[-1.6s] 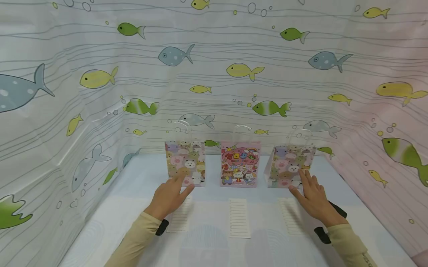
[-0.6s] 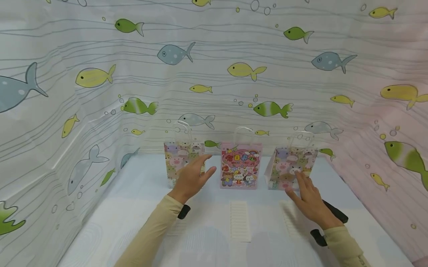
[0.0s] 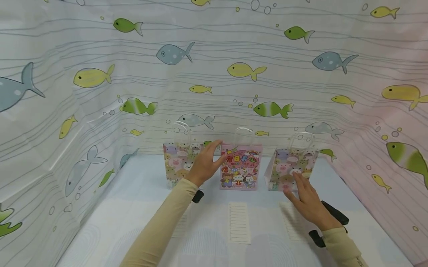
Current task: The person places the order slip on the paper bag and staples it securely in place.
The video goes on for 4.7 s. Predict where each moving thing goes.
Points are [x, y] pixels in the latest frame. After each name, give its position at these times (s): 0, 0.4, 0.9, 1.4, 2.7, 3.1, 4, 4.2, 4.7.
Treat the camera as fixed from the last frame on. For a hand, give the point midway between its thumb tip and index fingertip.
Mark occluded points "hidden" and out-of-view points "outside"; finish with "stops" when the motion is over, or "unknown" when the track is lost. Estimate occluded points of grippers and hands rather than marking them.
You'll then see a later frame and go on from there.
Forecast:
white lined order slip: [239, 222] [239, 222] [239, 222] [239, 222] [239, 222] [239, 221] [237, 197] [238, 185] [239, 170]
left hand: [221, 149] [224, 146] [226, 146] [227, 147] [226, 147] [226, 147] [228, 147] stops
right hand: [287, 182] [285, 182] [276, 179] [254, 190] [240, 207] [239, 209] [241, 184] [242, 176] [245, 160]

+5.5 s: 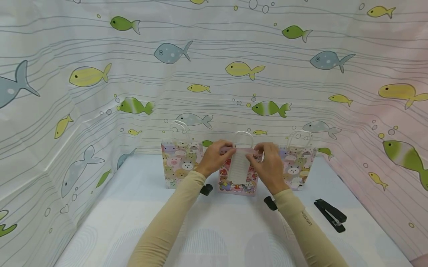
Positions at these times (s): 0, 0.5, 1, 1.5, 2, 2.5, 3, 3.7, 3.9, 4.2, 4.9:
right hand: [247, 152] [242, 150] [242, 150] [243, 150] [243, 150] [243, 150] [243, 150] [243, 150] [243, 150] [249, 150] [267, 153]

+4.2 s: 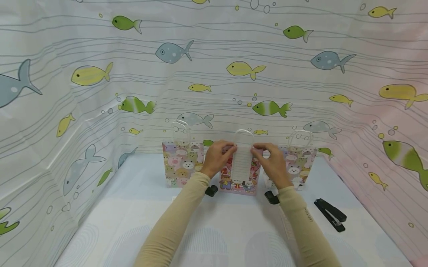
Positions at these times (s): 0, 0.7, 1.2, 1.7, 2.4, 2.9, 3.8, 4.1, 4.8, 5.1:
black stapler: [330, 214] [330, 214] [330, 214] [330, 214] [330, 214] [331, 214] [331, 216] [331, 216] [330, 215] [325, 201]
right hand: [250, 149] [267, 153] [294, 165] [317, 180] [327, 206] [326, 209] [327, 216] [327, 218] [327, 216] [323, 203]

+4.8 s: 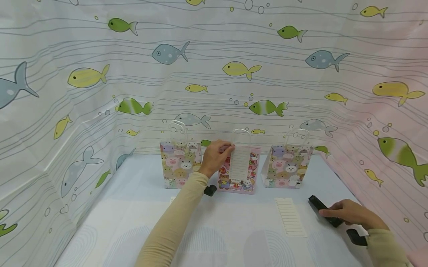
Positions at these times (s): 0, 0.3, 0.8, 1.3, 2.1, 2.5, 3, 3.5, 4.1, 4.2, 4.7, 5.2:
black stapler: [325, 211] [320, 197] [311, 177] [300, 165] [270, 129] [259, 119] [249, 120] [241, 129] [240, 133] [240, 134] [238, 136] [237, 137]
right hand: [324, 214] [320, 201] [311, 183] [299, 170] [267, 136] [256, 125] [245, 125] [239, 135] [237, 139] [237, 140] [234, 143] [234, 145]

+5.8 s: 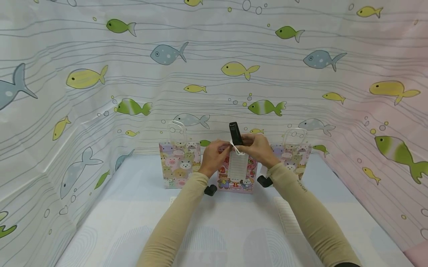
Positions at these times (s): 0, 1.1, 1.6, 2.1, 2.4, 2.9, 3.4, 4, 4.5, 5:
black stapler: [236, 136] [245, 126] [253, 126] [266, 136] [276, 142] [295, 158] [315, 180] [322, 200] [325, 207] [325, 209]
right hand: [232, 144] [241, 130] [249, 131] [264, 141] [274, 146] [293, 161] [313, 181] [321, 199] [325, 206] [324, 207]

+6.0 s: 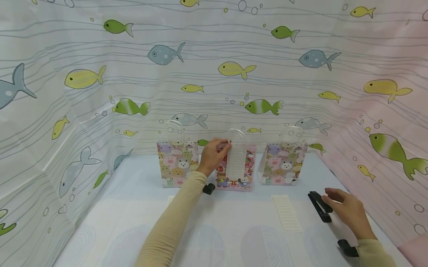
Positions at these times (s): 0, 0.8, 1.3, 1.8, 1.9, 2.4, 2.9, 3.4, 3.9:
left hand: [227, 144] [212, 142] [168, 140] [160, 139] stops
right hand: [321, 195] [308, 180] [287, 178] [261, 174] [255, 174] [227, 174] [206, 180] [192, 180] [184, 186]

